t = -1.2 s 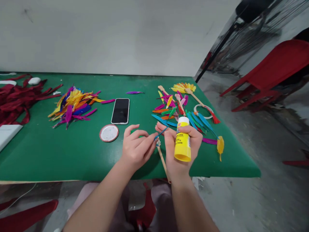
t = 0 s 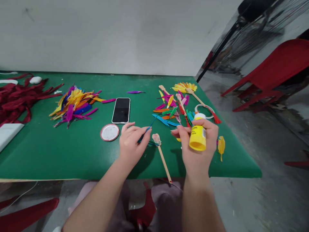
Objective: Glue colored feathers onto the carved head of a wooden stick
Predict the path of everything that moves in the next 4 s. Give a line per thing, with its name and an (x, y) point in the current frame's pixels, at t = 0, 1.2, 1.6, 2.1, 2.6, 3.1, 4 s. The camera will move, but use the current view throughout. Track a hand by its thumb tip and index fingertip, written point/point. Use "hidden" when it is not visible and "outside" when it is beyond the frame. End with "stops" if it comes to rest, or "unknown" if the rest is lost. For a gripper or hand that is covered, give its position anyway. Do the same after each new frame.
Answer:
yellow glue stick: (198, 135) (200, 130) (204, 129) (199, 130) (195, 131) (193, 131) (192, 133)
teal feather: (146, 131) (145, 131) (146, 131) (147, 132) (146, 132) (146, 132) (160, 139)
left hand: (149, 130)/(151, 131) (149, 130)/(151, 131) (151, 130)/(152, 133) (151, 131)/(152, 133) (152, 131)/(153, 133) (151, 131)/(153, 133) (162, 142)/(167, 135)
right hand: (177, 128)/(191, 123) (184, 131)/(194, 124) (192, 121)/(196, 122) (179, 131)/(191, 124) (180, 133)/(187, 124) (180, 133)/(186, 125) (208, 127)/(197, 129)

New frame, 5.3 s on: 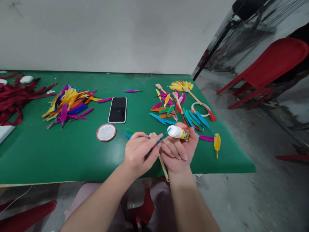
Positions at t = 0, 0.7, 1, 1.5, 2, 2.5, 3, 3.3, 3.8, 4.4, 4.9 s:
yellow glue stick: (179, 133) (178, 133) (178, 132) (177, 132) (182, 137) (183, 129) (186, 130) (184, 131) (183, 131) stops
teal feather: (159, 140) (158, 138) (160, 140) (159, 139) (152, 139) (153, 139) (163, 143) stops
left hand: (158, 144)/(165, 136) (157, 142)/(163, 135) (157, 144)/(164, 136) (156, 143)/(165, 136) (153, 142)/(159, 135) (153, 142)/(160, 136) (159, 149)/(167, 143) (159, 148)/(166, 142) (159, 149)/(167, 143) stops
right hand: (189, 126)/(186, 130) (187, 126)/(185, 130) (187, 126)/(184, 130) (189, 124)/(181, 128) (196, 121)/(180, 134) (194, 127)/(189, 123) (198, 123)/(185, 121) (194, 124)/(184, 121) (192, 123)/(182, 122) (190, 122)/(180, 122) (189, 123)/(179, 123)

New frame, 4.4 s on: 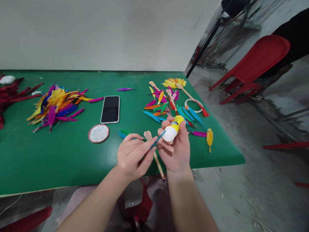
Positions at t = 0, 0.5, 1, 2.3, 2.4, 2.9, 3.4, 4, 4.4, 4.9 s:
yellow glue stick: (173, 128) (173, 129) (174, 129) (177, 132) (178, 133) (176, 132) (175, 132) (173, 133) (172, 133) (171, 135)
right hand: (181, 119)/(173, 119) (181, 120)/(171, 120) (183, 118)/(173, 122) (184, 120)/(174, 125) (184, 119)/(175, 126) (183, 122)/(176, 126) (182, 122)/(174, 125) (179, 122)/(172, 126) (178, 122)/(170, 126) (173, 121)/(167, 128)

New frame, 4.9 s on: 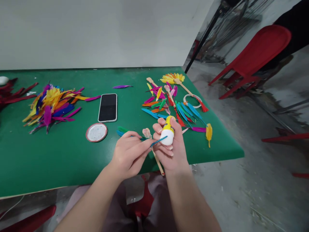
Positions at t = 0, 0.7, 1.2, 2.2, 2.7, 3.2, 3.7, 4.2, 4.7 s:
yellow glue stick: (168, 131) (175, 124) (168, 127) (163, 127) stops
teal feather: (156, 142) (136, 135) (144, 137) (148, 139) (147, 138) (146, 139) (148, 139) (149, 139) (146, 139)
left hand: (148, 148)/(157, 143) (135, 140)/(144, 134) (140, 143)/(149, 136) (146, 144)/(154, 139) (146, 144)/(152, 141) (143, 145)/(151, 141) (145, 144)/(151, 143) (147, 145)/(154, 140) (143, 145)/(149, 142)
right hand: (170, 117)/(165, 124) (179, 121)/(176, 116) (176, 118)/(162, 119) (171, 117)/(158, 119) (169, 114)/(159, 120) (169, 115)/(158, 121) (169, 115)/(159, 121) (169, 115)/(159, 121) (170, 113)/(160, 121)

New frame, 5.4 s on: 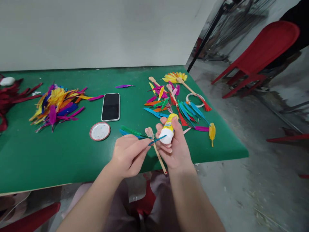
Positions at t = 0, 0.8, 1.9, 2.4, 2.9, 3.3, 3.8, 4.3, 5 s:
yellow glue stick: (168, 128) (172, 130) (169, 131) (168, 131) (197, 130) (192, 139) (194, 132) (188, 126) (170, 127)
teal feather: (154, 141) (157, 144) (156, 148) (155, 145) (149, 135) (151, 135) (148, 131) (136, 129) (150, 135)
left hand: (147, 147)/(153, 144) (150, 150)/(155, 147) (147, 152)/(153, 151) (147, 150)/(153, 148) (147, 141)/(156, 140) (151, 141)/(158, 137) (145, 136)/(149, 141) (139, 127)/(139, 138) (150, 136)/(150, 143)
right hand: (173, 113)/(166, 122) (175, 113)/(167, 125) (171, 114)/(165, 127) (169, 114)/(164, 126) (209, 116)/(189, 128) (180, 129)/(185, 127) (192, 126)/(190, 123) (196, 112)/(183, 120) (177, 118)/(168, 122)

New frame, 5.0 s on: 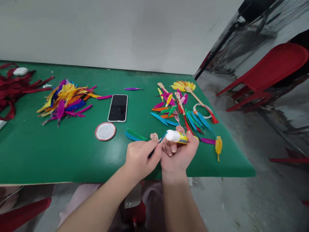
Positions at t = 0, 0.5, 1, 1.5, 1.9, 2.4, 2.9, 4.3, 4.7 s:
left hand: (159, 144)/(158, 151) (159, 143)/(159, 142) (160, 144)/(160, 141) (160, 147)/(161, 142) (160, 146)/(161, 142) (160, 146)/(161, 141) (160, 147)/(161, 143) (160, 146)/(160, 146) (160, 146)/(160, 147)
right hand: (189, 129)/(179, 132) (188, 130)/(179, 133) (187, 129)/(178, 134) (185, 128)/(176, 134) (187, 129)/(178, 135) (185, 129)/(177, 134) (183, 129)/(175, 134) (184, 128)/(176, 134) (187, 128)/(177, 134)

